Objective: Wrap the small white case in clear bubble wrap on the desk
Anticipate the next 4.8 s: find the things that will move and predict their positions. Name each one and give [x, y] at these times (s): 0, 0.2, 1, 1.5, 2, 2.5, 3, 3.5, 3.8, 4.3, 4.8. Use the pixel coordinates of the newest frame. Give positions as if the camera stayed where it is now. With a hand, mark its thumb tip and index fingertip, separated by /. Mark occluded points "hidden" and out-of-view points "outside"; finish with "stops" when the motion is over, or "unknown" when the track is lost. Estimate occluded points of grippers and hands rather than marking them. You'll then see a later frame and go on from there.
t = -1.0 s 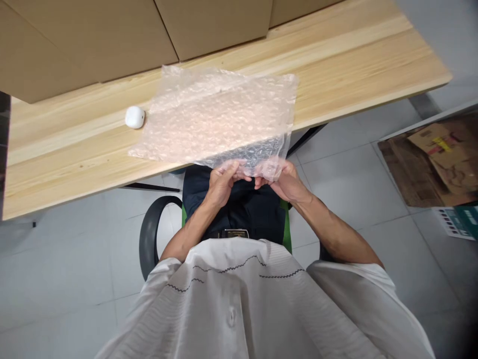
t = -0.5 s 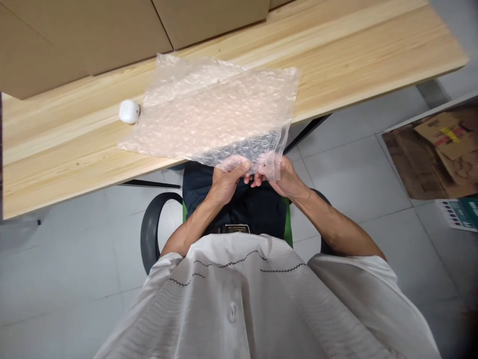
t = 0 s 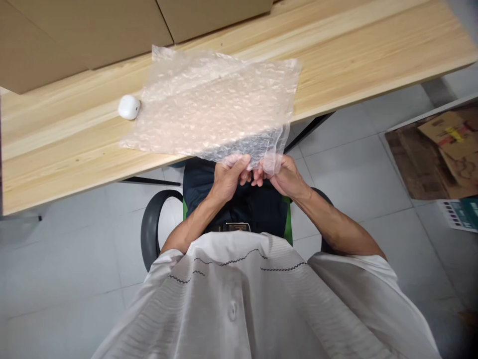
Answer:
clear bubble wrap: [219, 106] [219, 105] [218, 106] [214, 106] [215, 105] [213, 103] [213, 103] [213, 102] [213, 103] [212, 104] [210, 109]
left hand: [255, 153]/[245, 175] [255, 153]/[243, 175] [255, 158]/[248, 175] [247, 154]/[243, 177] [246, 149]/[239, 174] [247, 151]/[242, 174] [246, 156]/[248, 167] [252, 166]/[254, 158] [251, 166]/[252, 159] [251, 163]/[248, 171] [253, 167]/[248, 171]
right hand: [264, 162]/[261, 175] [259, 164]/[260, 173] [253, 164]/[256, 176] [274, 143]/[263, 162] [254, 159]/[256, 166] [273, 163]/[267, 153] [262, 163]/[251, 160] [258, 163]/[249, 164] [261, 159]/[256, 167] [258, 154]/[260, 156] [253, 157]/[256, 166]

